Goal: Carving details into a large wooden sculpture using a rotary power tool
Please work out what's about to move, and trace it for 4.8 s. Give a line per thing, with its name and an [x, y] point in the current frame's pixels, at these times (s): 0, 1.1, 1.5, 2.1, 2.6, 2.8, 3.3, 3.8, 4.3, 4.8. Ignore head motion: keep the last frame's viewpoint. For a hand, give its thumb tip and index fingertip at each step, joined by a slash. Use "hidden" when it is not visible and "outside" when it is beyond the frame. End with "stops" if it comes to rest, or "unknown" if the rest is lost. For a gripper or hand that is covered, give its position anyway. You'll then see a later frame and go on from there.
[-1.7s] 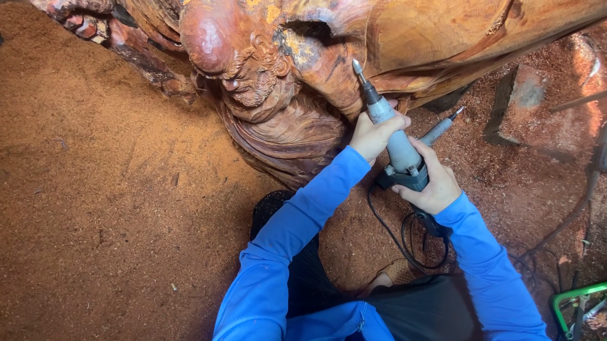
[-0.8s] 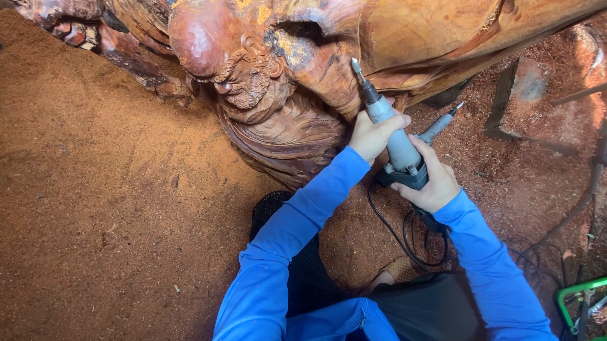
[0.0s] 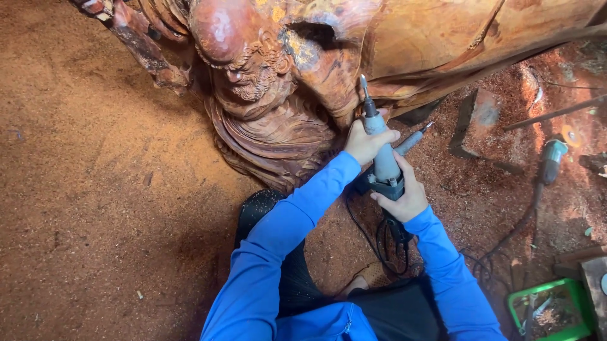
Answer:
large gray and teal die grinder: [386, 173] [372, 210] [374, 216] [412, 245] [508, 259] [506, 253] [412, 255] [389, 240] [412, 196] [404, 193]
left hand: [399, 132]/[389, 114] [400, 175]/[392, 157] [399, 171]/[392, 145] outside [360, 279]/[349, 265] [339, 281]/[340, 245] [353, 209]/[359, 210] [380, 189]/[386, 185] [412, 142]/[406, 142] [404, 139]/[374, 120]
right hand: [372, 193]/[397, 148] [359, 228]/[386, 190] [358, 240]/[375, 200] [401, 278]/[398, 236] [491, 269]/[496, 237] [509, 252]/[497, 226] [404, 273]/[401, 243] [399, 283]/[394, 208] [420, 230]/[416, 174] [411, 214]/[413, 167]

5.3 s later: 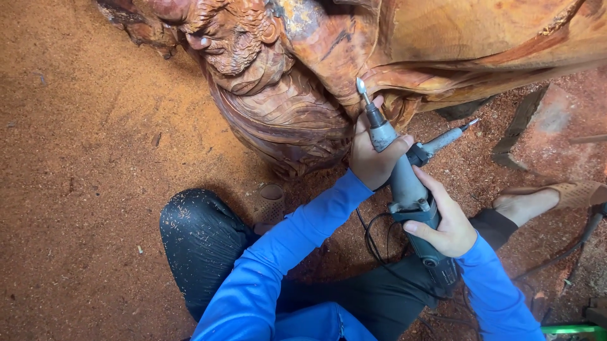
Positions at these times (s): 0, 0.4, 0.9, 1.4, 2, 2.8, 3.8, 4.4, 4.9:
large gray and teal die grinder: [410, 197] [410, 195] [409, 196] [406, 207] [368, 212] [366, 216] [365, 217] [365, 218] [376, 230]
left hand: [412, 139]/[383, 101] [413, 136]/[386, 101] [415, 133]/[387, 100] [414, 141]/[388, 101] [392, 140]/[380, 132] [390, 135]/[376, 143] [386, 136]/[376, 131] [385, 139]/[375, 134] [394, 154]/[382, 156]
right hand: [407, 223]/[419, 166] [408, 221]/[420, 165] [407, 218]/[420, 162] [399, 233]/[417, 173] [371, 235]/[388, 183] [384, 238]/[384, 183] [381, 238]/[380, 184] [380, 239]/[380, 184] [386, 256]/[392, 196]

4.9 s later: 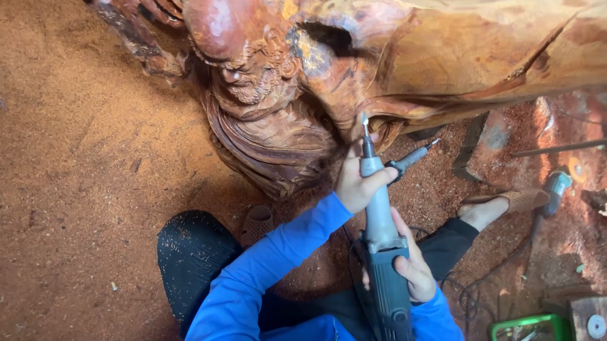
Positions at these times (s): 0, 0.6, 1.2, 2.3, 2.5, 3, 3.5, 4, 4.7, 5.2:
large gray and teal die grinder: [383, 239] [414, 214] [413, 216] [416, 211] [417, 211] [408, 210] [401, 209] [356, 264] [334, 273] [339, 262]
left hand: [393, 171]/[381, 174] [413, 145]/[400, 135] [406, 149]/[392, 126] [413, 142]/[398, 144] [418, 141]/[402, 141] [418, 149]/[401, 134] [404, 150]/[390, 131] [382, 224]/[381, 217] [353, 236]/[355, 234] [345, 214]/[348, 210]
right hand: [399, 260]/[393, 208] [422, 233]/[422, 184] [421, 235]/[420, 186] [424, 229]/[423, 181] [426, 229]/[426, 181] [405, 235]/[419, 183] [395, 232]/[411, 181] [357, 288]/[369, 240] [320, 328]/[335, 290] outside/[372, 283]

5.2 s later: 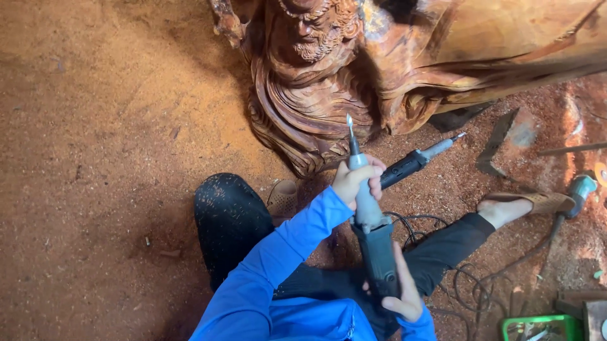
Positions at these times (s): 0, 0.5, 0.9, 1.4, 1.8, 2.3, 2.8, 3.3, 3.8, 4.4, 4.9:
large gray and teal die grinder: [370, 218] [411, 166] [410, 161] [408, 161] stops
left hand: [381, 172]/[383, 170] [404, 110]/[401, 115] [401, 104]/[410, 97] [399, 104]/[409, 95] [399, 105]/[408, 100] [391, 109]/[404, 100] [390, 110]/[405, 99] [395, 108]/[406, 97] [393, 108]/[405, 99] [397, 108]/[408, 107] [398, 112]/[407, 106]
right hand: [383, 301]/[396, 244] [437, 244]/[455, 207] [436, 240]/[452, 201] [433, 240]/[450, 201] [431, 238]/[447, 199] [431, 237]/[445, 197] [431, 237]/[445, 196] [433, 237]/[448, 197] [432, 238]/[447, 197] [431, 237]/[449, 198] [426, 239]/[445, 203]

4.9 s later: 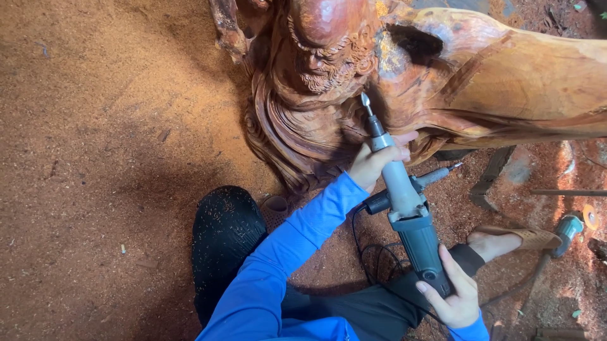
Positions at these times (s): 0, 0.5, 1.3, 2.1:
large gray and teal die grinder: [407, 206] [411, 207] [412, 207] [307, 240]
left hand: [405, 153]/[414, 145] [410, 153]/[418, 150] [408, 152]/[420, 139] [321, 199]/[324, 198]
right hand: [420, 284]/[443, 248] [426, 285]/[449, 249] [429, 286]/[450, 247] [334, 318]/[318, 295]

